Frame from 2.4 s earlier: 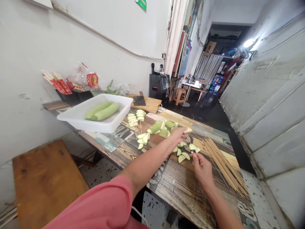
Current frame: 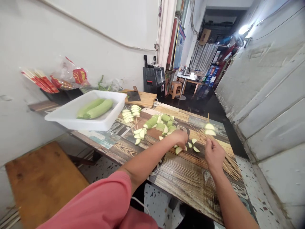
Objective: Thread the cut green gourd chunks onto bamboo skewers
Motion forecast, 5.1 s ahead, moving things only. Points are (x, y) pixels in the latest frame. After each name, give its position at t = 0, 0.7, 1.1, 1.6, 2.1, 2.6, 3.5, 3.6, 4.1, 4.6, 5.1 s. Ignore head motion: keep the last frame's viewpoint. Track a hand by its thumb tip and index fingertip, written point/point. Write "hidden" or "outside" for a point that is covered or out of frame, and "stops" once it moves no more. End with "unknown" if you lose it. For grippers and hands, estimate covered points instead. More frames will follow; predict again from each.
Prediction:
bamboo skewer with gourd chunks: (210, 132) (189, 138) stops
green gourd chunk: (210, 127) (188, 132) stops
left hand: (187, 147)/(186, 142) (181, 118)/(180, 118) (181, 117)/(179, 117) (182, 116)/(180, 116) (182, 118)/(183, 118) (180, 117)/(181, 117) (183, 118)/(182, 119) (183, 119)/(182, 119) (183, 119)/(182, 119) (184, 119)/(183, 119) (186, 121)/(185, 121)
right hand: (208, 140)/(204, 138) (191, 146)/(188, 146) stops

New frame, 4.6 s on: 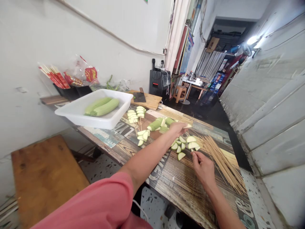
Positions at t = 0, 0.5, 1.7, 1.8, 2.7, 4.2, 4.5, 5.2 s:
bamboo skewer with gourd chunks: (193, 145) (193, 145) (196, 144) (197, 144) (204, 140) (201, 143) stops
green gourd chunk: (191, 139) (192, 139) (195, 138) (196, 138) (202, 134) (201, 136) stops
green gourd chunk: (188, 126) (190, 128) (194, 131) (196, 133) (201, 129) (199, 132) stops
left hand: (189, 124)/(187, 125) (190, 127)/(189, 127) (195, 130)/(194, 131) (195, 131)/(194, 132) (184, 143)/(184, 138) (185, 138)/(184, 138) (183, 140)/(184, 138) (189, 137)/(185, 135)
right hand: (193, 154)/(190, 154) (194, 153)/(190, 155) (196, 152)/(194, 152) (196, 152)/(194, 152) (209, 147)/(204, 148) (204, 148)/(200, 150) stops

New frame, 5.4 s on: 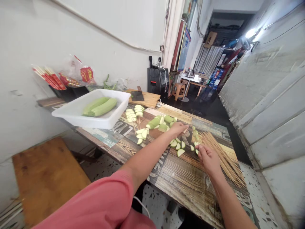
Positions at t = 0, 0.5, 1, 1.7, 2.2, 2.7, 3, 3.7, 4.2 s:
bamboo skewer with gourd chunks: (197, 139) (192, 140) stops
green gourd chunk: (195, 133) (190, 134) (189, 135) stops
green gourd chunk: (194, 128) (189, 129) (187, 130) stops
green gourd chunk: (186, 129) (185, 122) (184, 121) (184, 121) (184, 122) (184, 122) (184, 122) (185, 123) (186, 123)
left hand: (190, 126)/(184, 128) (184, 123)/(184, 121) (183, 121)/(183, 120) (183, 121)/(182, 121) (183, 121)/(182, 121) (183, 121)/(183, 121) (184, 121)/(182, 120) (185, 122)/(184, 122) (186, 122)/(184, 121)
right hand: (199, 145)/(195, 147) (195, 148)/(192, 149) (193, 150)/(191, 149) stops

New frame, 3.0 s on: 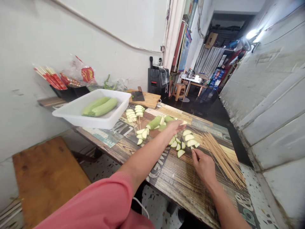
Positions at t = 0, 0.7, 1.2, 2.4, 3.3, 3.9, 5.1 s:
left hand: (184, 121)/(182, 121) (185, 123)/(184, 122) (186, 122)/(185, 122) (185, 123)/(185, 123) (186, 125)/(187, 125) stops

